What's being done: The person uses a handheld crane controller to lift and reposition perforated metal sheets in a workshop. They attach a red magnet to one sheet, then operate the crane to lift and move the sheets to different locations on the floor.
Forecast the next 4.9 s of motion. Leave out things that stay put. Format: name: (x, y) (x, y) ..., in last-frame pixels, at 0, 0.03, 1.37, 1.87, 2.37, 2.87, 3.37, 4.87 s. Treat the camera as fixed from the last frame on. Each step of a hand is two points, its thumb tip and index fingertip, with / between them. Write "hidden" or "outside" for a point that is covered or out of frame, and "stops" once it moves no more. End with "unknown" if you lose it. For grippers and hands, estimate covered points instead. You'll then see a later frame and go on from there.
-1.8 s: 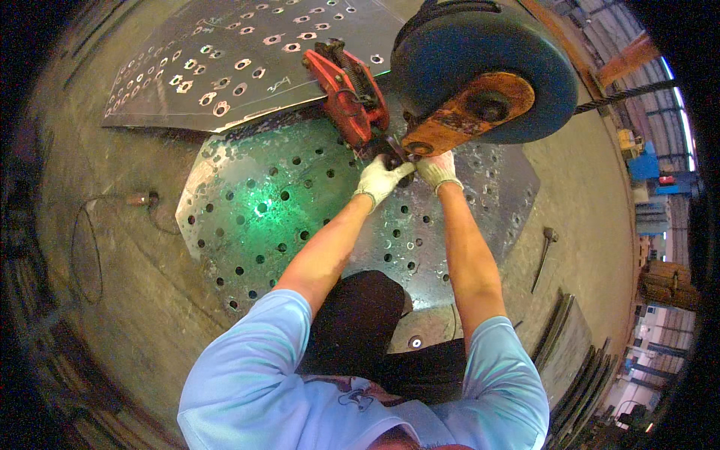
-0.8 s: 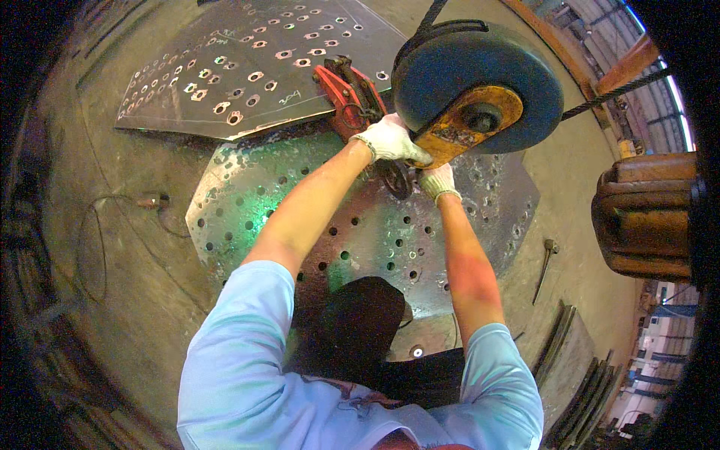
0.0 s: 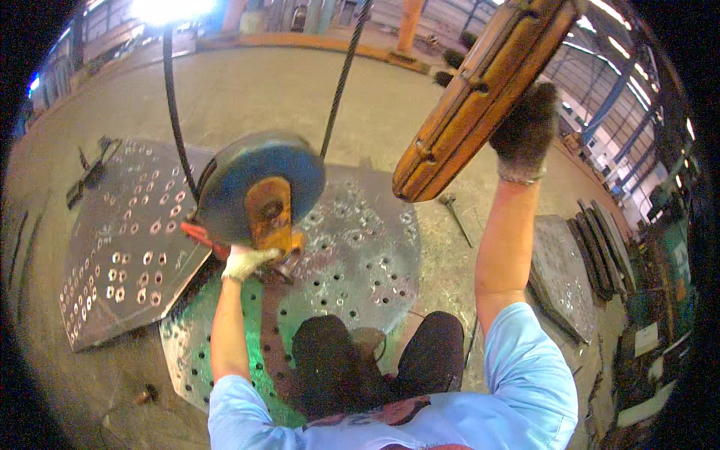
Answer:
yellow crane pendant controller: (484, 96) (489, 94) (478, 139) (503, 146) (521, 151) (580, 175) (578, 172) (595, 245)
blue and yellow crane hook block: (264, 202) (263, 201) (277, 194) (276, 183) (260, 169) (261, 155) (236, 144) (287, 1)
left hand: (280, 255)/(262, 237) (278, 254)/(259, 234) (284, 250)/(262, 233) (279, 242)/(263, 220) (274, 232)/(256, 216) (289, 205)/(257, 215) (255, 354)/(214, 349) outside
right hand: (531, 86)/(506, 64) (522, 76)/(501, 58) (502, 96)/(522, 92) unknown

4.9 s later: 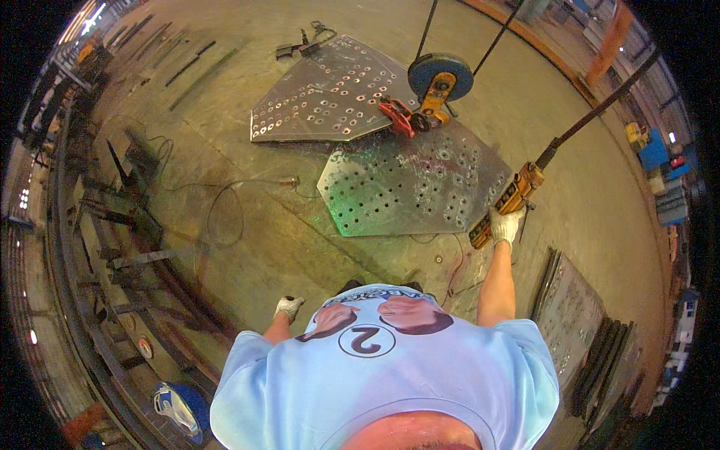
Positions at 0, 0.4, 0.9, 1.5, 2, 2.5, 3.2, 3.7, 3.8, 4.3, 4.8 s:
yellow crane pendant controller: (509, 202) (527, 207) (540, 197) (532, 186) (528, 184) (540, 189) (544, 170) (540, 158) (533, 155) (522, 165) (485, 155)
blue and yellow crane hook block: (439, 84) (441, 95) (456, 100) (442, 122) (444, 133) (437, 126) (412, 96) (440, 102) (443, 97) (455, 79) (472, 81)
left hand: (304, 299)/(295, 300) (333, 282)/(321, 281) (370, 290)/(357, 292) (369, 251)/(358, 250) (333, 303)/(327, 305) (314, 237)/(308, 243) (313, 276)/(311, 280) (399, 304)/(391, 306) (400, 298)/(392, 300) (393, 328)/(388, 329) (403, 322)/(397, 329)
right hand: (493, 208)/(524, 210) (514, 211)/(539, 212) (530, 201)/(552, 201) (520, 189)/(543, 193) (518, 187)/(540, 191) (528, 191)/(550, 197) (538, 167)/(553, 173) (534, 164)/(548, 159) (529, 163)/(542, 157) (515, 168)/(530, 169) (480, 158)/(496, 155)

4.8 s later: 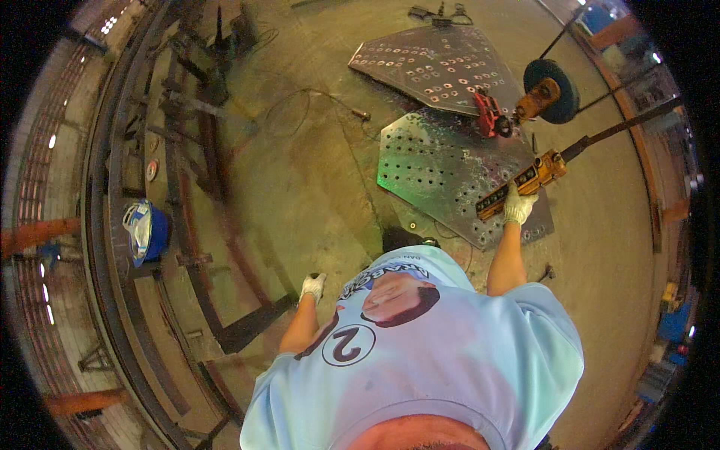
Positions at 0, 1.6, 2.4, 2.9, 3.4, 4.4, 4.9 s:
yellow crane pendant controller: (522, 184) (489, 206) (484, 204) (487, 225) (458, 296) (434, 264) (430, 293)
blue and yellow crane hook block: (547, 92) (573, 180) (577, 183) (571, 160) (568, 150) (558, 124) (561, 115)
red plate lifting clamp: (486, 112) (504, 134) (505, 135) (509, 127) (501, 125) (501, 113) (502, 109)
perforated steel plate: (433, 67) (459, 68) (452, 63) (474, 75) (446, 70) (413, 55) (413, 59)
left hand: (325, 273)/(322, 277) (250, 135)/(246, 138) (257, 152)/(253, 152) (275, 150)/(269, 148) (276, 161)/(271, 157) (264, 170)/(260, 167) (281, 181)/(278, 175)
right hand: (512, 182)/(538, 196) (484, 192)/(487, 220) (469, 171)/(482, 201) (471, 214)/(478, 238) (454, 286)/(457, 307) (425, 255)/(433, 284) (424, 285)/(429, 306)

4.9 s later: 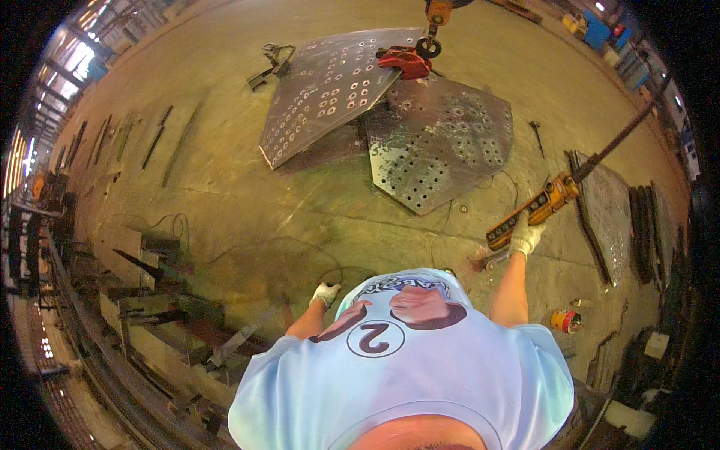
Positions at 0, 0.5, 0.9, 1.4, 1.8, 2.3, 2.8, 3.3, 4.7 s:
yellow crane pendant controller: (533, 210) (538, 205) (516, 193) (511, 195) (519, 190) (541, 171) (553, 167) (568, 181) (567, 165)
blue and yellow crane hook block: (441, 8) outside outside outside outside outside outside outside hidden
red plate lifting clamp: (405, 62) (423, 56) (442, 63) (479, 72) (477, 49) (466, 39) (497, 47) (528, 44) (482, 42)
perforated steel plate: (326, 90) (344, 89) (374, 100) (422, 123) (425, 99) (422, 87) (458, 93) (498, 90) (447, 109)
left hand: (339, 288)/(330, 289) (368, 287)/(353, 288) (407, 273)/(391, 267) (511, 245)/(501, 225) (514, 243)/(502, 215) (541, 212)/(522, 194) (565, 207)/(539, 193) (582, 224)/(556, 211) (478, 325)/(469, 331)
right hand: (524, 210)/(543, 219) (526, 207)/(546, 211) (511, 198)/(517, 187) (512, 193)/(509, 186) (524, 192)/(520, 183) (543, 168)/(539, 161) (553, 161)/(547, 154) (571, 181)/(563, 171) (566, 174)/(568, 157)

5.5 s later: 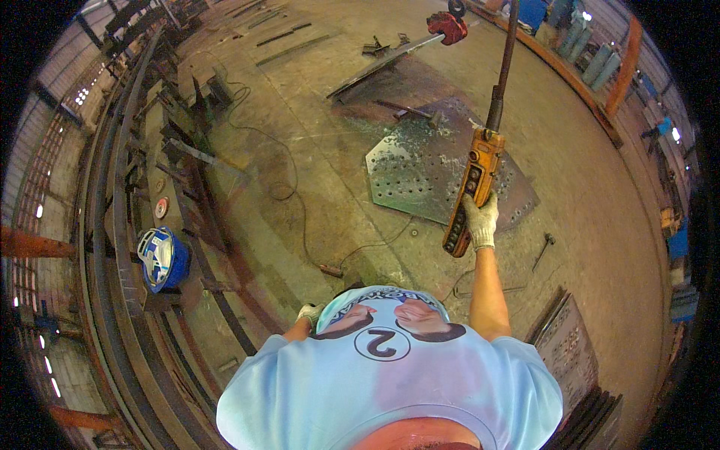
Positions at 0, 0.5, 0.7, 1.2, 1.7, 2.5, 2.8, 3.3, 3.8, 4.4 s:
yellow crane pendant controller: (474, 191) (468, 190) (470, 190) (462, 187) (457, 181) (451, 178) (448, 176) (440, 175) (446, 178) (447, 178)
red plate lifting clamp: (447, 27) (429, 15) (426, 9) outside outside hidden hidden hidden hidden hidden
perforated steel plate: (388, 60) (372, 58) (372, 55) (379, 46) (374, 40) (363, 36) (360, 36) (349, 37) (350, 41) (352, 47)
left hand: (325, 304)/(317, 310) (322, 285)/(314, 289) (321, 289)/(312, 292) (323, 296)/(316, 301) stops
right hand: (467, 196)/(483, 190) (462, 192)/(478, 186) (463, 193)/(478, 186) (457, 193)/(472, 183) (453, 183)/(467, 173) (445, 182)/(463, 173) (441, 179)/(457, 171) (435, 180)/(451, 172) stops

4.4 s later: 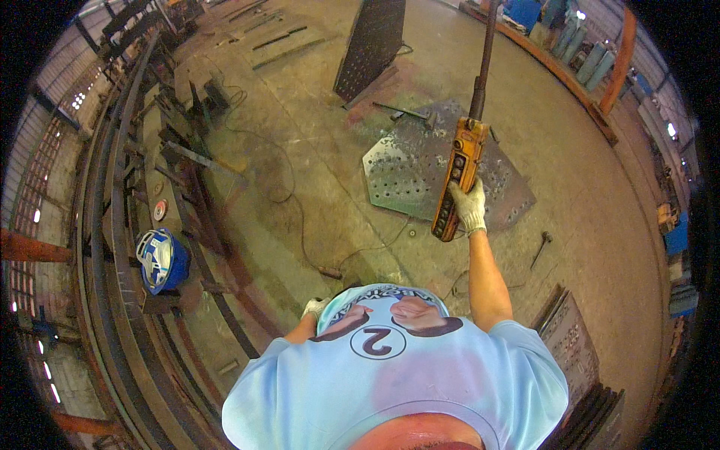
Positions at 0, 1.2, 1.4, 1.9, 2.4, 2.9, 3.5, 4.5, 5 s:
yellow crane pendant controller: (460, 179) (451, 169) (451, 166) (427, 150) (408, 131) (391, 106) (354, 86) (314, 56) (303, 47)
perforated steel plate: (371, 47) (402, 59) (404, 61) (389, 54) (366, 53) (350, 46) (330, 36) (329, 19) (320, 20)
left hand: (328, 300)/(319, 305) (318, 275)/(312, 280) (316, 276)/(309, 282) (292, 273)/(286, 275) (282, 246)/(279, 255) (254, 181)/(254, 188) (234, 147)/(234, 155) (225, 93)/(225, 97) (230, 86)/(229, 89)
right hand: (451, 183)/(468, 173) (442, 175)/(460, 170) (439, 172)/(456, 167) (410, 163)/(442, 152) (392, 142)/(421, 137) (370, 115)/(399, 113) (338, 91)/(363, 93) (305, 54)/(319, 63) (293, 49)/(305, 53)

